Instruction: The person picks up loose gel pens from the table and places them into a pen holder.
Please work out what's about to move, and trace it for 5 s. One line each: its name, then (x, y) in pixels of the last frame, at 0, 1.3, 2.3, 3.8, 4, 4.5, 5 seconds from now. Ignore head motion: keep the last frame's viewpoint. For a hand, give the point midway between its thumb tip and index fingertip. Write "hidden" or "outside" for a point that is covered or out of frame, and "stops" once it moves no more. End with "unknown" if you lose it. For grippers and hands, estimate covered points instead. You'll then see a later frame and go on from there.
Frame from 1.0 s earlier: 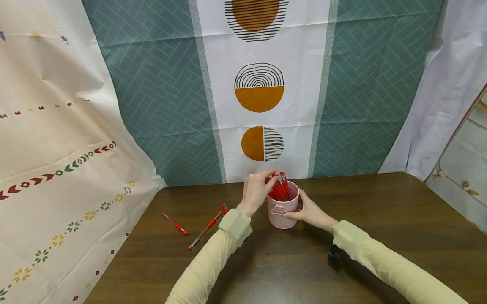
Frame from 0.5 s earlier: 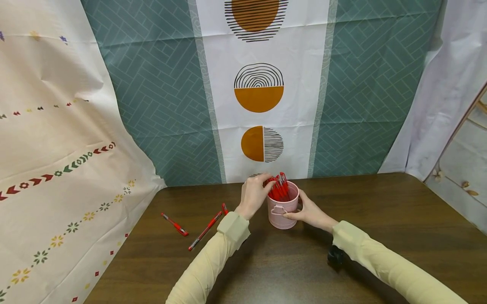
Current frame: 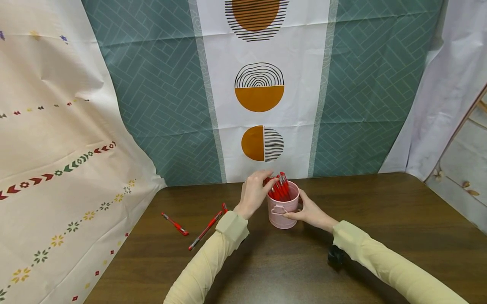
red gel pen: (205, 231) (205, 231) (205, 231) (205, 231) (221, 213) (220, 216) (215, 210)
left hand: (273, 176) (240, 181) (217, 197) (215, 215) (213, 215) (212, 218) (209, 210)

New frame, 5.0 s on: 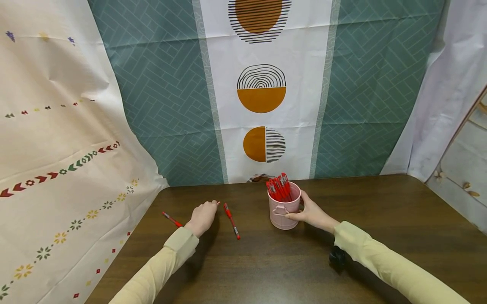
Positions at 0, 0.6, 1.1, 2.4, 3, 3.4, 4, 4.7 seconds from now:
red gel pen: (218, 204) (219, 194) (220, 191) (238, 178) (246, 166) (252, 157) (260, 163) (273, 170)
left hand: (211, 210) (212, 201) (215, 196) (238, 179) (248, 165) (255, 155) (260, 148) (271, 157)

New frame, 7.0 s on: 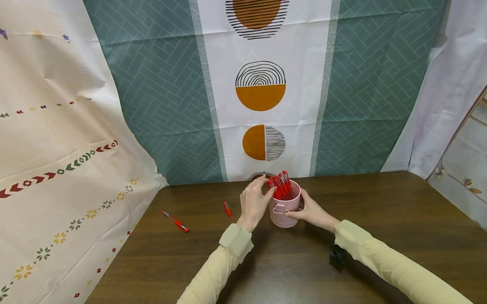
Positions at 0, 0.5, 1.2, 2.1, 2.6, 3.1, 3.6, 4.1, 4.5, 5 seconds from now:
red gel pen: (229, 212) (229, 212) (229, 212) (229, 212) (229, 212) (232, 236) (232, 218) (233, 197) (234, 191) (230, 183)
left hand: (270, 184) (266, 178) (239, 174) (229, 198) (225, 204) (227, 208) (229, 210) (232, 202) (228, 197) (226, 189)

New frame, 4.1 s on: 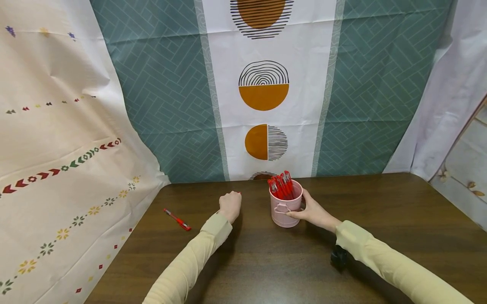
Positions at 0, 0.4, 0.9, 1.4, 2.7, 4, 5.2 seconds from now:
red gel pen: (239, 193) (239, 188) (237, 179) (243, 175) (255, 154) (268, 161) (285, 175)
left hand: (234, 201) (230, 196) (228, 188) (233, 183) (254, 158) (266, 154) (286, 161)

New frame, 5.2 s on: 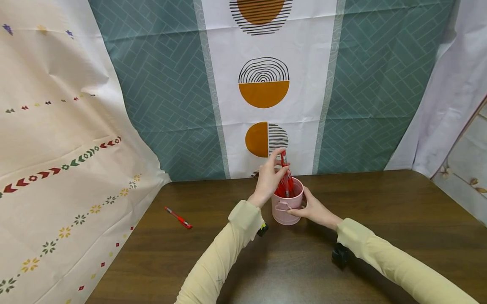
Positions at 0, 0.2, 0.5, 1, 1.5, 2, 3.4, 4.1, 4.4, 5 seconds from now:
red gel pen: (285, 173) (290, 176) (292, 178) (296, 175) (297, 178) hidden (293, 180) stops
left hand: (287, 159) (291, 164) (294, 168) (298, 174) (295, 176) (294, 175) (259, 168) (239, 179) (234, 185) (223, 189)

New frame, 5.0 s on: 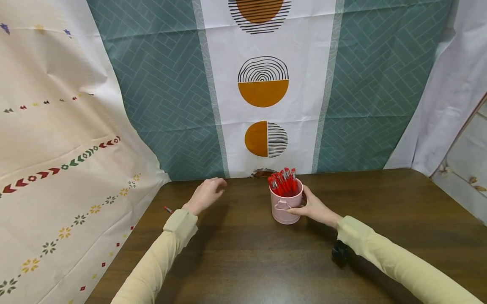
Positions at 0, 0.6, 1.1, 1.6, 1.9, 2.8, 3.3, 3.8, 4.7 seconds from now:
red gel pen: (169, 210) (169, 210) (169, 210) (169, 210) (169, 210) (189, 216) (191, 216) (188, 210) (198, 194)
left hand: (222, 189) (206, 192) (196, 207) (189, 220) (188, 220) (190, 218) (190, 219) (187, 212) (196, 196)

